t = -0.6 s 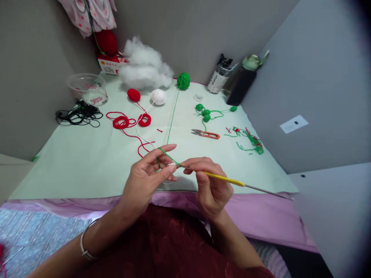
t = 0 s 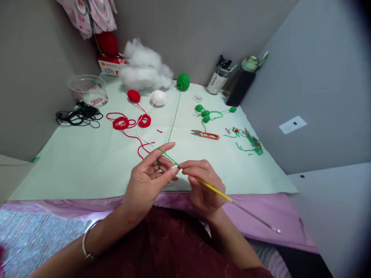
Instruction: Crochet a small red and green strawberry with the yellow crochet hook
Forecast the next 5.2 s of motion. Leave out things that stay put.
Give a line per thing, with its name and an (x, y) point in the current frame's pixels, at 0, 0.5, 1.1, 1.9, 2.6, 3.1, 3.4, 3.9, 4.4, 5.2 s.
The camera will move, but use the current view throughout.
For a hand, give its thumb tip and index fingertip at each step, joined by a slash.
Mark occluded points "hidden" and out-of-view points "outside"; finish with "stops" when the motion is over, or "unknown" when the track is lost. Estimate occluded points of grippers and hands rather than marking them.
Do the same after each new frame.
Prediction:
yellow crochet hook: (217, 192) (219, 168) (215, 165) (220, 164) (205, 202) (191, 198) (215, 167) (215, 157) (215, 193) (210, 185)
left hand: (181, 167)/(174, 144) (180, 163)/(177, 143) (180, 164)/(173, 140) (180, 163)/(169, 137) (181, 166)/(174, 143) (182, 165)/(177, 144) (180, 162)/(179, 148) (178, 165)/(179, 152) (180, 168)/(177, 149) (179, 161)/(181, 150)
right hand: (188, 179)/(178, 173) (198, 163)/(188, 163) (194, 162)/(185, 162) (201, 161)/(191, 161) (185, 175)/(177, 169) (181, 173)/(174, 166) (195, 162)/(188, 163) (202, 157)/(191, 161) (186, 178)/(176, 172) (188, 170)/(180, 164)

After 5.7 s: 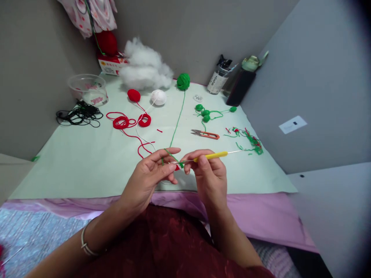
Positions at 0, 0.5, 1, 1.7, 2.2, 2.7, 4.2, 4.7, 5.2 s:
yellow crochet hook: (213, 156) (215, 194) (223, 183) (217, 168) (220, 166) (218, 157) (214, 166) (213, 156) (214, 157)
right hand: (200, 156)/(190, 158) (188, 178)/(180, 171) (195, 174)/(184, 170) (195, 163)/(186, 162) (196, 162)/(187, 160) (202, 158)/(191, 161) (191, 161)/(183, 161) (199, 157)/(193, 159) (198, 156)/(192, 158)

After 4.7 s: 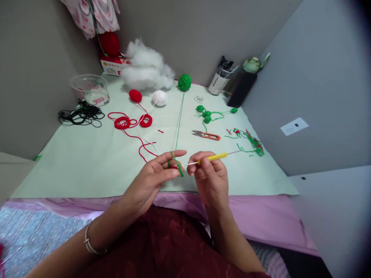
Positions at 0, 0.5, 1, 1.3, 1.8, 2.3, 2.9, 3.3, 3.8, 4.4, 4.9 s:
yellow crochet hook: (214, 158) (215, 158) (219, 173) (213, 184) (214, 153) (220, 160) (196, 213) (217, 160) (198, 168) (187, 159) (213, 167)
small red and green crochet strawberry: (179, 170) (181, 169) (175, 170) (172, 164) (171, 157) (169, 157) (176, 165) (173, 169) (156, 177) (144, 169) (178, 165)
left hand: (182, 169)/(184, 153) (180, 166)/(182, 154) (175, 165)/(179, 154) (174, 163)/(174, 148) (171, 151)/(172, 139) (171, 151)/(170, 138) (184, 163)/(182, 144) (177, 164)/(175, 153) (163, 164)/(157, 168) (145, 151)/(142, 155) (181, 161)/(178, 151)
right hand: (200, 158)/(194, 160) (200, 157)/(194, 159) (194, 169)/(186, 167) (186, 172)/(177, 169) (189, 152)/(182, 152) (196, 155)/(189, 155) (181, 176)/(174, 169) (196, 158)/(188, 159) (170, 188)/(163, 144) (173, 184)/(172, 154) (187, 160)/(182, 157)

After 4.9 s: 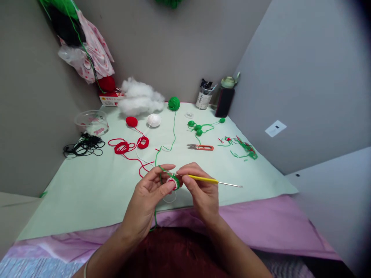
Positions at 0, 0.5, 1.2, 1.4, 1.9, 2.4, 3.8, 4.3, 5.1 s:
yellow crochet hook: (204, 179) (200, 172) (183, 218) (207, 182) (206, 181) (200, 167) (200, 177) (206, 173) (203, 175)
small red and green crochet strawberry: (174, 182) (172, 182) (164, 186) (165, 182) (166, 179) (170, 183) (172, 184) (170, 184) (173, 183)
left hand: (176, 178)/(173, 169) (172, 179)/(171, 167) (171, 181)/(167, 163) (168, 178)/(169, 164) (169, 177)/(171, 165) (173, 180)/(172, 167) stops
right hand: (182, 176)/(176, 174) (186, 171)/(180, 173) (171, 195)/(161, 189) (183, 179)/(173, 179) (183, 177)/(174, 176) (190, 168)/(182, 174) (184, 175)/(176, 177) (190, 175)/(182, 178) (187, 175)/(178, 177)

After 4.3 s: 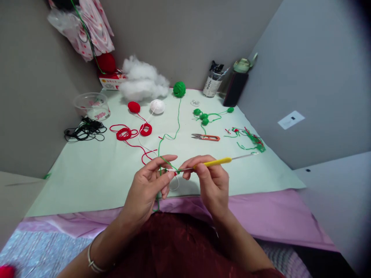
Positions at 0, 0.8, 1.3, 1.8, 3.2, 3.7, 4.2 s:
yellow crochet hook: (214, 162) (212, 165) (213, 161) (218, 189) (210, 167) (217, 166) (211, 194)
left hand: (177, 170)/(175, 157) (179, 169)/(176, 155) (179, 170)/(175, 150) (178, 170)/(171, 151) (181, 172)/(173, 149) (177, 172)/(172, 151) (179, 173)/(175, 153)
right hand: (197, 164)/(188, 167) (194, 163)/(184, 166) (198, 161)/(188, 164) (189, 179)/(178, 176) (190, 168)/(184, 166) (196, 169)/(187, 169) (186, 178)/(178, 173)

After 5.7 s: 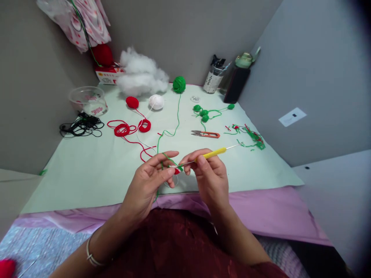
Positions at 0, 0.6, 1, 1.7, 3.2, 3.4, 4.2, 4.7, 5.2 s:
yellow crochet hook: (212, 154) (216, 182) (197, 195) (215, 155) (211, 159) (213, 155) (221, 172) (202, 187) (208, 158)
small red and green crochet strawberry: (178, 170) (176, 168) (173, 166) (177, 170) (179, 169) (179, 171) (172, 166) (175, 170) (177, 169)
right hand: (197, 156)/(189, 161) (189, 172)/(179, 169) (182, 172)/(173, 167) (200, 157)/(191, 162) (194, 159)/(186, 161) (199, 156)/(190, 161) (193, 166)/(183, 166) (184, 170)/(176, 165) (190, 159)/(183, 161)

